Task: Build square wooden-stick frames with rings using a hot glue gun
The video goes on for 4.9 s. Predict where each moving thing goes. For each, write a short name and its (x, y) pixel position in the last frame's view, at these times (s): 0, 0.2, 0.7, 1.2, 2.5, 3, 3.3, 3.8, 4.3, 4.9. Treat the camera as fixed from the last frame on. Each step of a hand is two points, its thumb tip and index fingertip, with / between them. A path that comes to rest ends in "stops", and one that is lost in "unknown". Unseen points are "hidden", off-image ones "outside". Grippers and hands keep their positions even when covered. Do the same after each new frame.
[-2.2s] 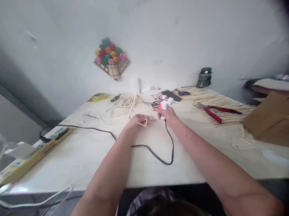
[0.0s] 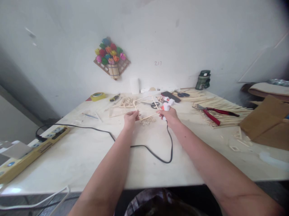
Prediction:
white hot glue gun: (167, 105) (167, 105) (167, 105) (168, 104) (170, 103) (170, 102) (170, 103) (172, 102) (174, 101) (175, 102)
square wooden-stick frame: (146, 108) (147, 108) (147, 108) (147, 109) (146, 105) (146, 114) (150, 119) (153, 119) (155, 119) (151, 114)
left hand: (140, 110)/(139, 113) (139, 111)/(138, 114) (139, 110)/(139, 113) (139, 110)/(139, 112) (140, 109)/(139, 110) (140, 111)/(139, 107) (140, 111)/(139, 109) (142, 112)/(143, 115) (147, 118)/(146, 120) (144, 114)/(142, 116)
right hand: (158, 111)/(161, 108) (158, 111)/(161, 108) (159, 111)/(161, 108) (159, 110)/(162, 107) (160, 108)/(162, 106) (159, 108)/(163, 106) (159, 108)/(163, 106) (161, 106)/(165, 105) (162, 105)/(167, 103) (165, 105)/(169, 104)

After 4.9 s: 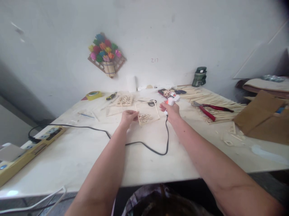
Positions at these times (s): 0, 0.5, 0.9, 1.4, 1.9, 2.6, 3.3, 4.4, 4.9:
white hot glue gun: (172, 99) (156, 101) (148, 105) (146, 106) (145, 107) (145, 108) (145, 108) (144, 107) (147, 105)
square wooden-stick frame: (148, 112) (143, 111) (140, 108) stops
left hand: (141, 112)/(139, 114) (137, 111)/(136, 114) (135, 112)/(135, 115) stops
right hand: (162, 103)/(165, 101) (153, 105)/(151, 109) (148, 108)/(148, 113) (147, 108)/(148, 115) (147, 108)/(149, 116) (146, 109)/(149, 116) (146, 109)/(149, 117) (145, 109)/(150, 117) (149, 104)/(150, 112)

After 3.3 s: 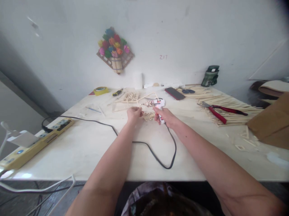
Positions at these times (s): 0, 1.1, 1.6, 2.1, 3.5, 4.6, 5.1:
white hot glue gun: (158, 103) (158, 103) (162, 101) (173, 100) (172, 112) stops
square wooden-stick frame: (148, 104) (148, 104) (146, 104) (142, 99) (142, 100) hidden (146, 99)
left hand: (142, 107)/(142, 110) (142, 107)/(142, 110) (140, 107)/(142, 111) (136, 106)/(137, 109) (134, 104)/(135, 106) unknown
right hand: (153, 107)/(156, 114) (153, 107)/(157, 115) (158, 102)/(157, 110) (168, 104)/(172, 104) (156, 114)/(156, 117) (150, 114)/(149, 116) (142, 120)/(141, 121)

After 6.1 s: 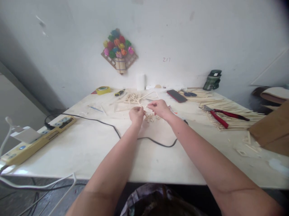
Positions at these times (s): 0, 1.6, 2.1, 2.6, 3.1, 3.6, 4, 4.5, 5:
square wooden-stick frame: (149, 101) (142, 104) (140, 106) (139, 108) (137, 110) (136, 108) stops
small wooden ring: (147, 107) (158, 109) (158, 109) (158, 109) (156, 110) (155, 108) (153, 111) (151, 111) (153, 112)
left hand: (142, 107)/(144, 110) (134, 109)/(136, 111) unknown
right hand: (148, 107)/(147, 108) (157, 108)/(158, 108) (158, 109)/(158, 108) (157, 109)/(158, 109) (156, 110)/(156, 110) (155, 109)/(155, 107) (167, 102)/(166, 103) (166, 103)/(165, 103) (200, 108)/(201, 107)

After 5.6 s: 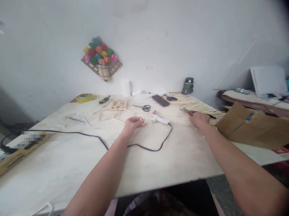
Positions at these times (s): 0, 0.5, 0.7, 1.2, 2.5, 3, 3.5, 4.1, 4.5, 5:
red-handled pruning shears: (191, 113) (194, 102) (194, 97) (191, 92) (166, 108) (160, 104) (155, 110) (153, 113) (154, 112) (157, 115)
left hand: (144, 120)/(143, 120) (145, 121)/(145, 121) (146, 121)/(145, 119) (145, 122)/(144, 122) (141, 112)/(143, 116) (146, 119)/(146, 119) (146, 120)/(146, 120) (144, 120)/(147, 122) (146, 121)/(146, 121) (143, 118)/(142, 117)
right hand: (190, 116)/(194, 118) (195, 108)/(197, 107) (192, 104)/(198, 104) (193, 97)/(192, 96) (150, 126)/(145, 113) (151, 113)/(151, 108) (150, 117)/(149, 113) (148, 120)/(146, 116) (150, 120)/(148, 116) (159, 122)/(155, 112)

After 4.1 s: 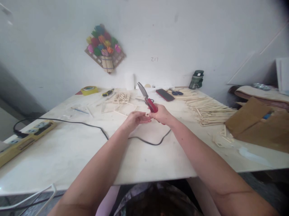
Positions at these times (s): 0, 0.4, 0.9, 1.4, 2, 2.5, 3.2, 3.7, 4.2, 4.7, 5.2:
small wooden ring: (148, 115) (148, 114) (143, 110) (142, 109) (142, 109) (139, 109) (139, 108) (142, 108) stops
red-handled pruning shears: (150, 104) (151, 103) (156, 107) (155, 109) (155, 109) (155, 108) stops
left hand: (145, 113)/(148, 115) (147, 115)/(147, 115) (144, 111)/(143, 111) (143, 110)/(143, 109) (142, 110)/(143, 110) (139, 110)/(140, 110) (138, 107)/(139, 108) (141, 109)/(141, 109) stops
right hand: (150, 114)/(148, 109) (151, 114)/(150, 110) (161, 116)/(157, 106) (163, 118)/(158, 105) (162, 118)/(158, 105) (161, 117)/(157, 105) (161, 118)/(156, 107) (161, 118)/(157, 106) stops

